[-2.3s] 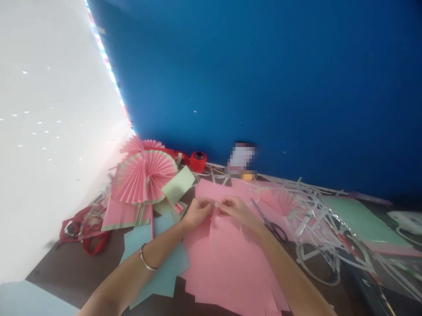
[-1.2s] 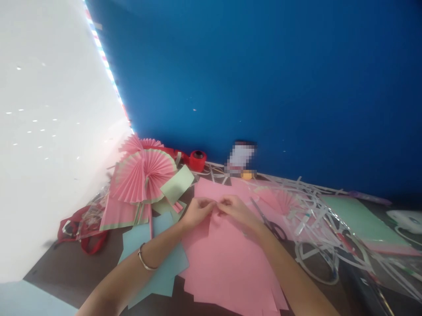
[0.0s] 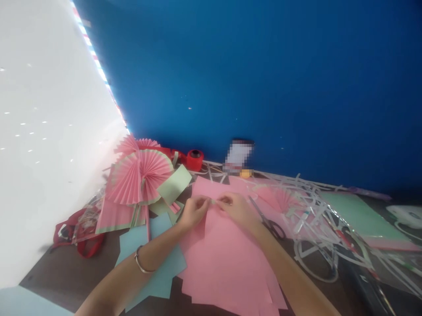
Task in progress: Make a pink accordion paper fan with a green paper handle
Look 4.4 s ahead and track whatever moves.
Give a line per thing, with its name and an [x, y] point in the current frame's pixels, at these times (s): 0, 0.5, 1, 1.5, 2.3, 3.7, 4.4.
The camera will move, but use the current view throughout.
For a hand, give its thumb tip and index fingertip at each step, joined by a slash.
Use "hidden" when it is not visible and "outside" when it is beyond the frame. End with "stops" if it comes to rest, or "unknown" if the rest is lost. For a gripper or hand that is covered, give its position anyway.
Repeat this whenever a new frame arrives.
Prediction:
pink paper sheet: [232, 250] [233, 252] [232, 253] [231, 254] [229, 253] [225, 253] [221, 253]
right hand: [217, 202]/[216, 205] [218, 202]/[216, 203] [229, 205]/[229, 206] [227, 204]/[225, 201] [226, 205]/[222, 205] [224, 204]/[223, 208] [225, 205]/[224, 208]

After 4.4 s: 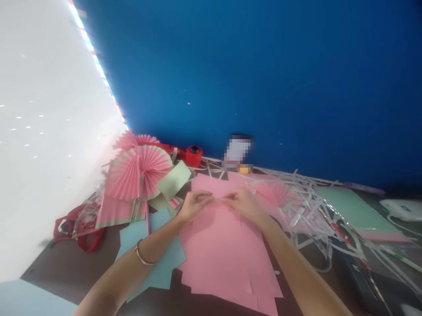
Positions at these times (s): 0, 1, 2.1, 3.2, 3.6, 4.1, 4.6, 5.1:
pink paper sheet: [220, 245] [226, 243] [228, 249] [224, 240] [223, 238] [213, 241] [212, 232] [212, 232]
light green paper strip: [217, 199] [220, 200] [220, 205] [226, 196] [223, 193] stops
light green paper strip: hidden hidden hidden hidden hidden [168, 241] [165, 238] [206, 237]
left hand: [213, 198]/[213, 196] [214, 200]/[213, 197] [218, 206]/[218, 205] [207, 192]/[206, 189] [192, 177]/[196, 169] [167, 176]/[173, 173] [171, 223]/[168, 225] [212, 216]/[202, 214]
right hand: [224, 200]/[223, 203] [236, 197]/[229, 195] [227, 203]/[224, 209] [244, 196]/[240, 202] [251, 192]/[244, 191] [245, 231]/[233, 223] [235, 246]/[229, 224] unknown

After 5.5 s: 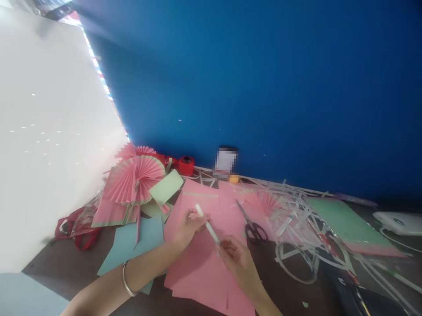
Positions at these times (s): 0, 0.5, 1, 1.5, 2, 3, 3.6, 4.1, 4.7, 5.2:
pink paper sheet: [200, 240] [200, 240] [200, 240] [200, 240] [200, 240] [200, 240] [200, 240] [200, 239] [199, 231] [211, 232]
light green paper strip: [200, 195] [200, 195] [200, 195] [200, 195] [200, 195] [200, 195] [200, 195] [200, 195] [194, 197] [193, 268]
light green paper strip: [209, 227] [215, 225] [226, 237] [226, 236] [221, 229] [221, 228] [220, 229] [260, 271] [251, 267] [290, 275]
white tape backing strip: hidden hidden hidden hidden hidden [218, 235] [255, 233] hidden hidden hidden
left hand: [208, 215]/[200, 216] [197, 216]/[200, 222] [211, 238]/[219, 241] [212, 240]/[212, 244] [208, 243]/[216, 246] [206, 235]/[208, 240] [203, 227]/[201, 234] [210, 249]/[220, 247] [228, 264]/[224, 254] [223, 191]/[217, 195]
right hand: [218, 245]/[219, 247] [239, 233]/[242, 229] [217, 250]/[211, 239] [219, 250]/[212, 243] [217, 251]/[211, 242] [234, 237]/[233, 234] [261, 231]/[265, 218] [252, 232]/[250, 233] [250, 235]/[250, 234] [281, 237]/[282, 243]

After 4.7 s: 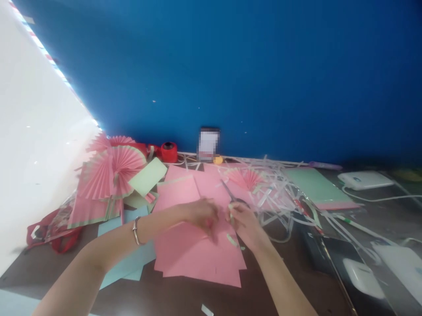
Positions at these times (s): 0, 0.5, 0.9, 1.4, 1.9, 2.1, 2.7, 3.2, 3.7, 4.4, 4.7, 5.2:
pink paper sheet: [188, 213] [198, 212] [186, 235] [181, 229] [193, 224] [193, 223] [196, 223] [197, 222] [199, 223] stops
light green paper strip: [175, 181] [181, 248] [180, 276] [176, 272] [196, 266] [198, 265] [203, 264] [205, 263] [208, 265] stops
light green paper strip: [232, 237] [266, 238] [211, 211] [192, 195] [186, 188] [183, 186] [182, 186] [182, 186] [184, 187] stops
left hand: [214, 238]/[210, 230] [206, 171]/[201, 176] [184, 186]/[186, 183] [185, 188]/[190, 188] stops
right hand: [231, 209]/[232, 208] [259, 206]/[260, 211] [204, 199]/[206, 201] [188, 186]/[190, 191] [181, 183]/[184, 188] [178, 183]/[183, 191] [180, 185]/[183, 191] [180, 186]/[182, 191] [182, 187]/[182, 193] [187, 185]/[187, 189] stops

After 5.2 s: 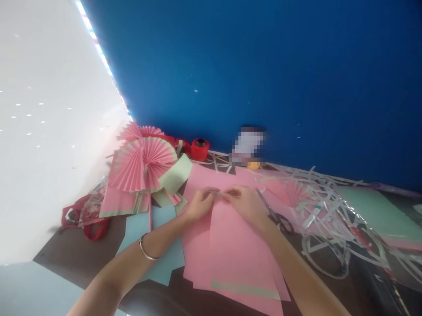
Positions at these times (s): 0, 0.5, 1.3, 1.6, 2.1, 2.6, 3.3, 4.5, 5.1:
pink paper sheet: [240, 241] [241, 242] [239, 241] [239, 246] [239, 243] [238, 244] [235, 247] [228, 242] [229, 243]
light green paper strip: [245, 290] [248, 289] [246, 286] [245, 294] [242, 290] [242, 291] [243, 296] [232, 288] [233, 290]
light green paper strip: [220, 193] [223, 196] [224, 196] [225, 198] [228, 197] [229, 198] [227, 198] stops
left hand: [216, 193]/[221, 192] [221, 193]/[223, 197] [220, 194]/[222, 197] [223, 198]/[226, 199] [221, 196]/[224, 195] [222, 197]/[226, 196] [226, 201]/[223, 193] [221, 196]/[212, 194] [224, 196]/[211, 195]
right hand: [224, 194]/[223, 197] [228, 196]/[227, 199] [229, 195]/[228, 201] [228, 198]/[226, 203] [232, 198]/[232, 197] [238, 199]/[234, 198] [231, 199]/[229, 203] [239, 197]/[237, 202] [226, 197]/[229, 203]

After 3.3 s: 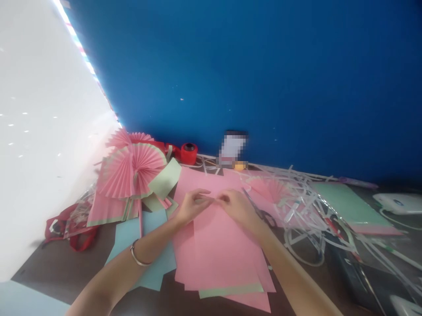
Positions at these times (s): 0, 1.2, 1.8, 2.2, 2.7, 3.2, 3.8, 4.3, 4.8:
pink paper sheet: [224, 245] [217, 240] [217, 241] [217, 240] [216, 241] [220, 239] [224, 241] [209, 256] [213, 245]
light green paper strip: [231, 291] [221, 284] [221, 286] [220, 285] [217, 286] [224, 284] [230, 289] [198, 299] [208, 290]
light green paper strip: [215, 198] [216, 199] [214, 199] [218, 197] [219, 197] [220, 197] [222, 197] [220, 207] [219, 201]
left hand: [213, 201]/[211, 194] [209, 197]/[201, 196] [211, 197]/[200, 196] [209, 194]/[198, 194] [209, 195]/[199, 194] [209, 196]/[197, 195] [206, 194]/[207, 190] [211, 201]/[208, 196] [210, 197]/[205, 192]
right hand: [219, 199]/[217, 203] [226, 197]/[225, 202] [214, 198]/[217, 203] [229, 197]/[228, 201] [229, 198]/[227, 198] [228, 196]/[227, 198] [244, 197]/[239, 204] [230, 204]/[228, 205] [233, 203]/[227, 204]

